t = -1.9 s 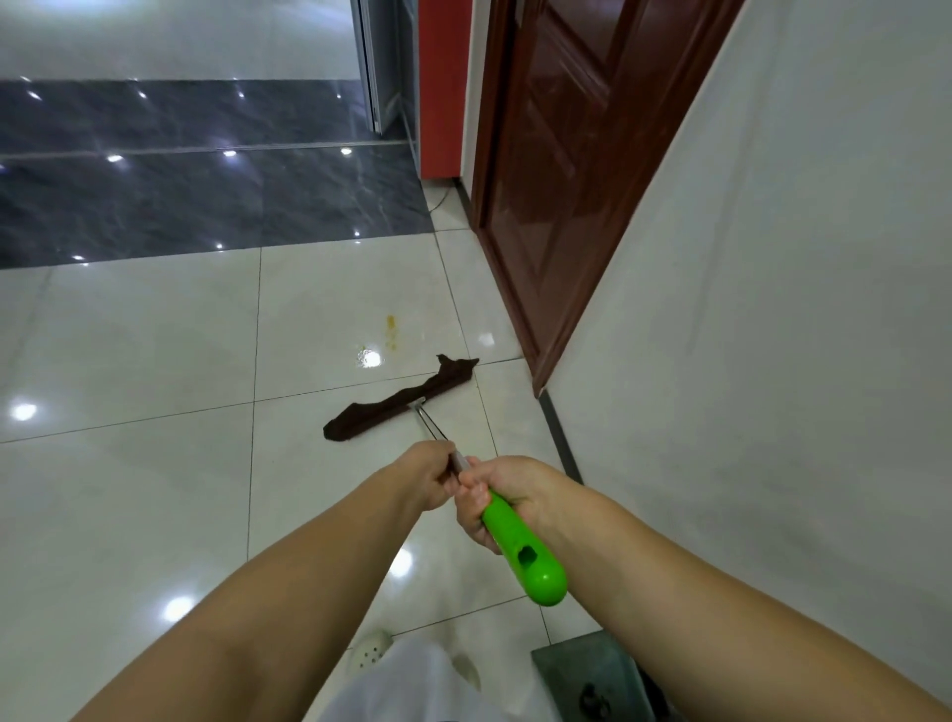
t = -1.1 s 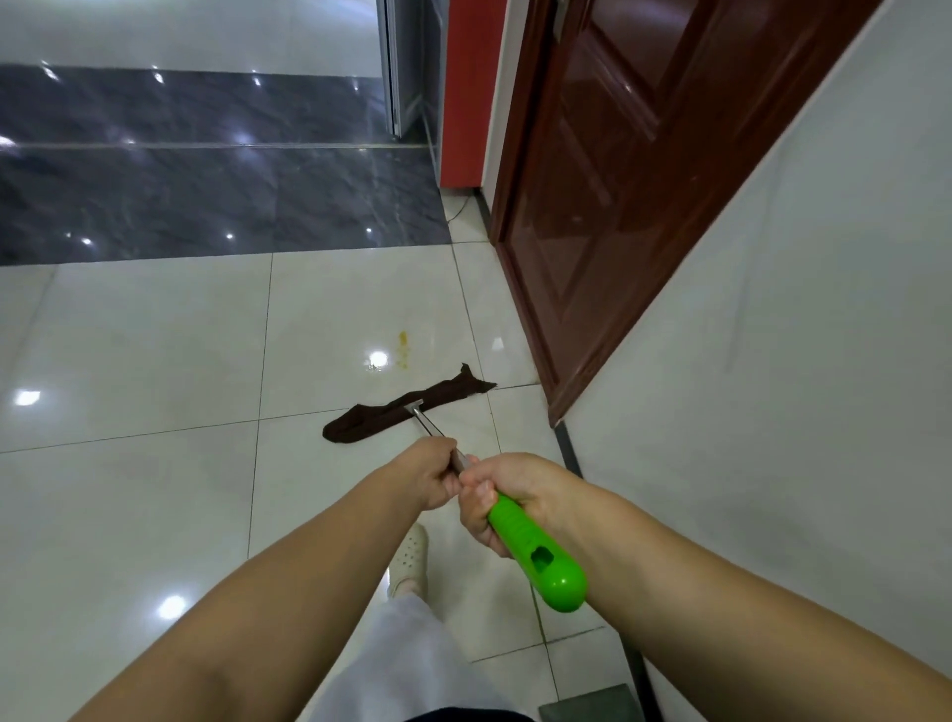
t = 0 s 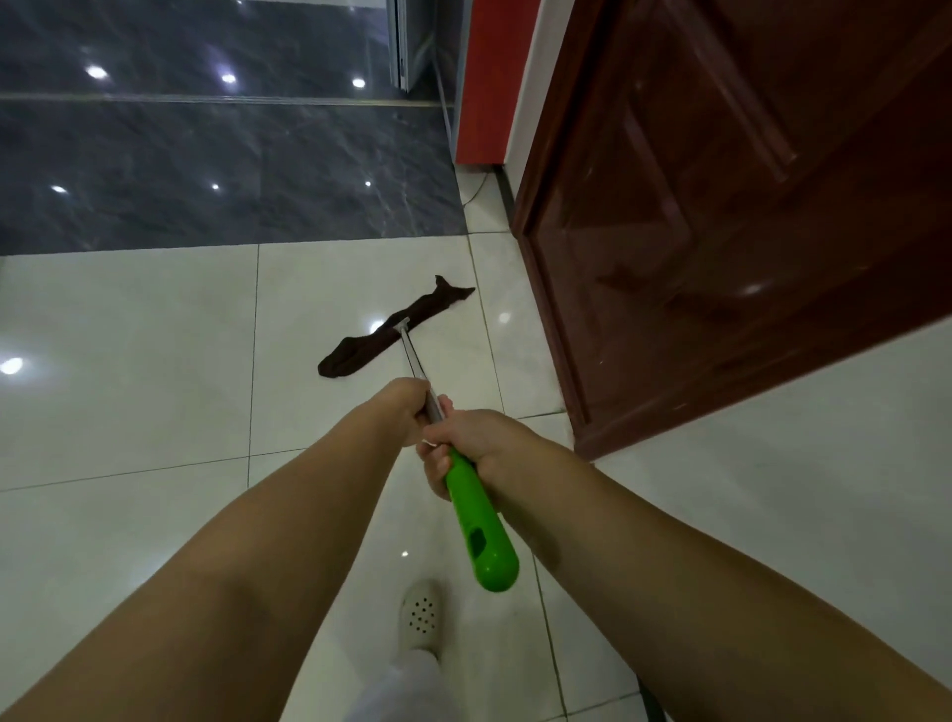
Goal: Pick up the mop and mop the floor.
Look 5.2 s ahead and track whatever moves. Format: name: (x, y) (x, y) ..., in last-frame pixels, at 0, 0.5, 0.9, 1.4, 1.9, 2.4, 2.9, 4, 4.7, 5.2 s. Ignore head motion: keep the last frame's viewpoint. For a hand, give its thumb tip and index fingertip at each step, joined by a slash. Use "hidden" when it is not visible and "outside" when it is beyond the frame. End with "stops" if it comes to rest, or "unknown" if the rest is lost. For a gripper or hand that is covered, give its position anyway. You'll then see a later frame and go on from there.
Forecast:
mop with green grip and brown cloth head: (434, 409) (526, 549) outside outside (572, 637) (417, 436) (430, 431) outside outside outside
left hand: (429, 388)/(439, 400) (512, 511)/(527, 527) (638, 665)/(660, 693) outside (547, 571)/(557, 584) (419, 408)/(424, 417) (427, 400)/(425, 406) outside outside outside
right hand: (422, 452)/(414, 431) (532, 601)/(522, 552) outside outside outside/(568, 704) (410, 487)/(409, 472) (423, 461)/(422, 457) outside outside outside

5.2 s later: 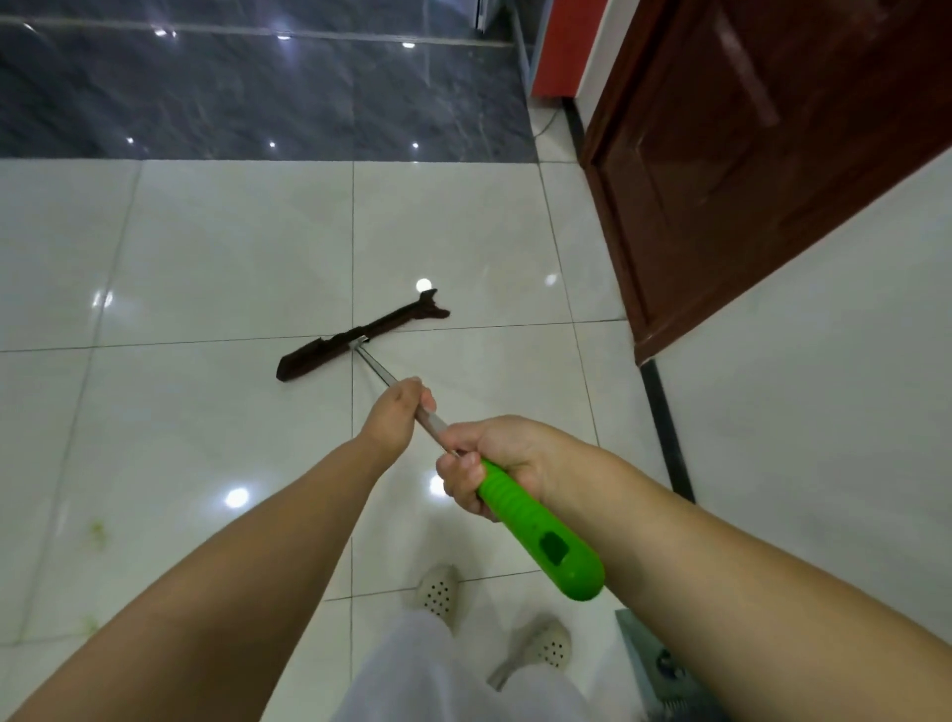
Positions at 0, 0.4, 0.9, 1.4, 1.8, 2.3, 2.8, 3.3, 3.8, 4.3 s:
mop with green grip and brown cloth head: (434, 427) (468, 515) outside outside outside outside outside outside outside outside
left hand: (416, 387)/(432, 409) (459, 460)/(470, 478) outside outside outside outside outside outside outside outside
right hand: (434, 448)/(449, 459) (480, 569)/(496, 574) outside outside outside outside outside outside outside outside

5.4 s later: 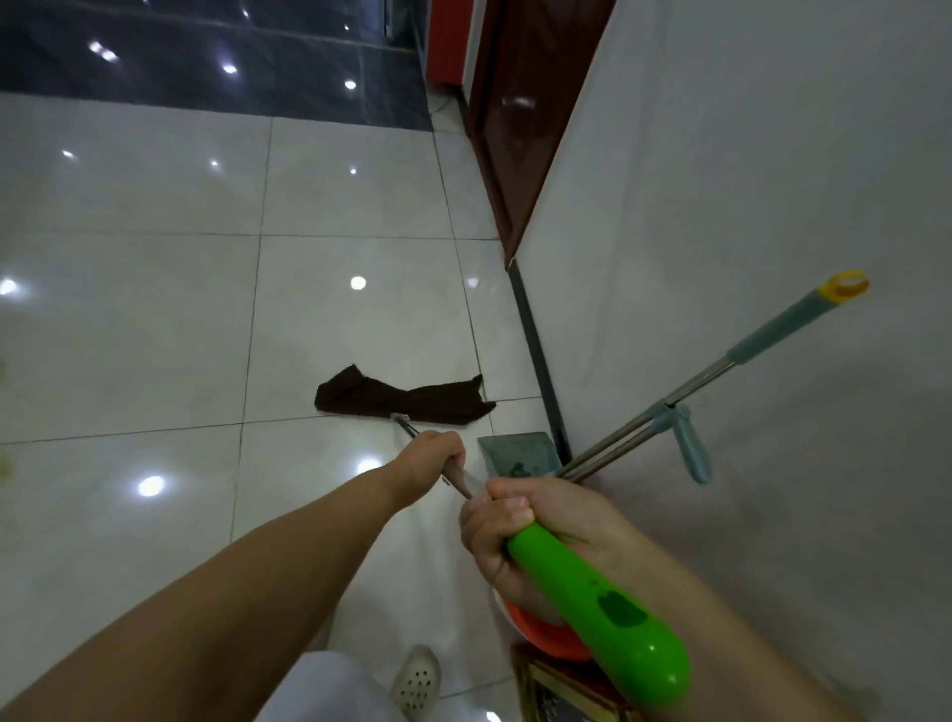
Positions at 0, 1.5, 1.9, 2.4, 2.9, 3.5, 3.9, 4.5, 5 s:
mop with green grip and brown cloth head: (464, 482) outside outside outside outside outside outside outside outside
left hand: (455, 453)/(456, 466) outside outside outside outside outside outside outside outside
right hand: (470, 486)/(482, 489) outside outside outside outside outside outside outside outside

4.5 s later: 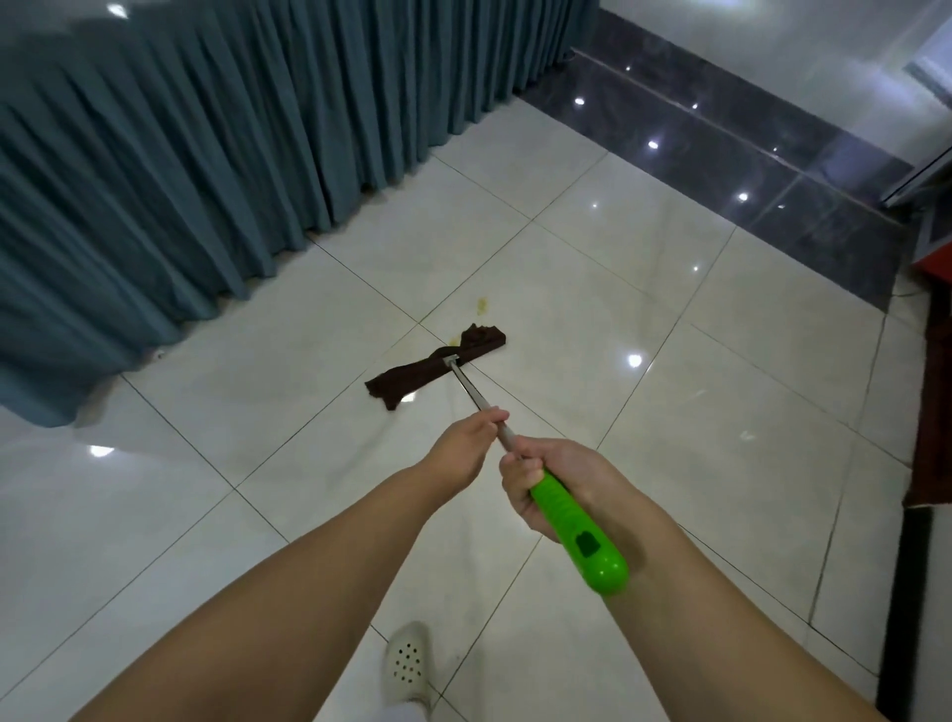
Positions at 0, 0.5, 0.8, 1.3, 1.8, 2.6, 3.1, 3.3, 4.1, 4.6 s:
mop with green grip and brown cloth head: (506, 436) (617, 596) outside outside (392, 545) (302, 350) (277, 398) (304, 372) (375, 210) (346, 161)
left hand: (489, 426)/(505, 417) (600, 546)/(598, 562) (679, 677)/(677, 720) (633, 700)/outside (399, 492)/(424, 523) (302, 331)/(336, 334) (320, 363)/(306, 406) (344, 345)/(328, 378) (400, 212)/(408, 226) (367, 170)/(381, 177)
right hand: (503, 442)/(500, 441) (635, 619)/(634, 630) outside outside (379, 561)/(376, 575) (295, 343)/(277, 335) (248, 377)/(262, 353) (276, 346)/(291, 327) (369, 175)/(378, 167) (341, 132)/(335, 120)

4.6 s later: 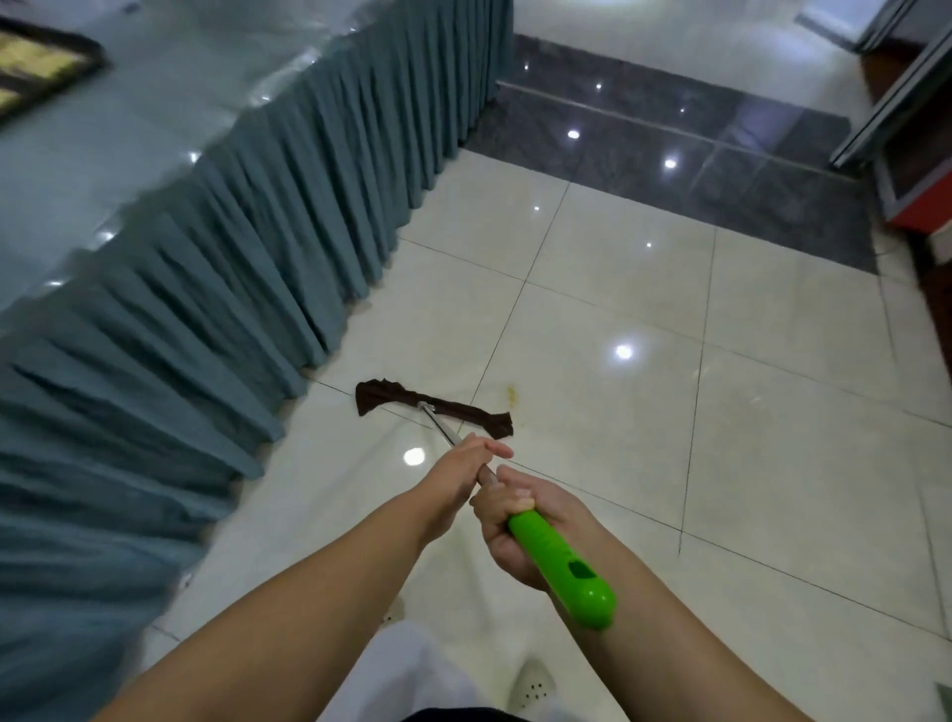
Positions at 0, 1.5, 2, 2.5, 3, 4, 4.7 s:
mop with green grip and brown cloth head: (486, 476) outside outside (506, 523) (527, 336) (597, 412) (684, 567)
left hand: (490, 451)/(513, 456) outside outside (515, 512)/(524, 530) (532, 352)/(541, 352) (588, 404)/(588, 408) (655, 531)/(660, 524)
right hand: (490, 467)/(485, 462) outside outside (499, 522)/(500, 526) (518, 316)/(530, 310) (597, 385)/(604, 399) (715, 590)/(703, 566)

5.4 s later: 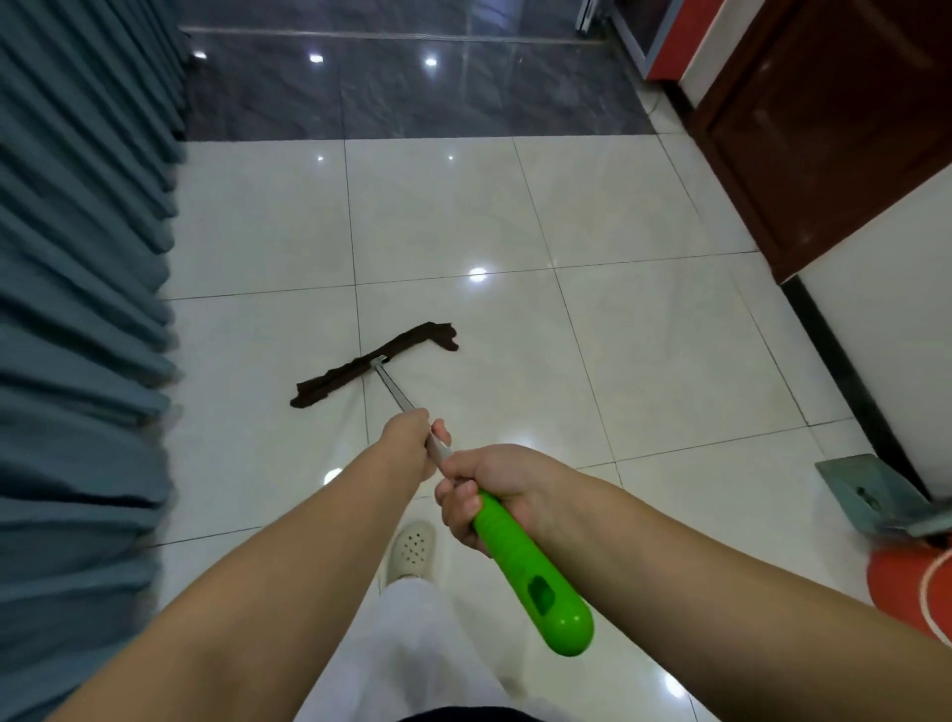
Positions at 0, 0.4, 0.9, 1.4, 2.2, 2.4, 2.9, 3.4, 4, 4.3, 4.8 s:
mop with green grip and brown cloth head: (439, 451) (370, 332) (441, 333) (582, 357) (862, 411) (868, 403) (857, 345) (814, 281) (934, 269) outside outside
left hand: (424, 417)/(430, 422) (372, 321)/(376, 325) (431, 319)/(433, 323) (560, 339)/(556, 351) (816, 390)/(816, 405) (829, 386)/(828, 403) (818, 358)/(825, 359) (792, 302)/(807, 307) (907, 281)/(926, 273) (934, 265)/outside outside
right hand: (441, 486)/(448, 471) (347, 325)/(359, 317) (441, 308)/(444, 300) (605, 337)/(611, 335) (924, 402)/(933, 377) (924, 393)/(932, 375) (912, 317)/(920, 309) (826, 263)/(850, 245) (937, 271)/(951, 256) outside outside

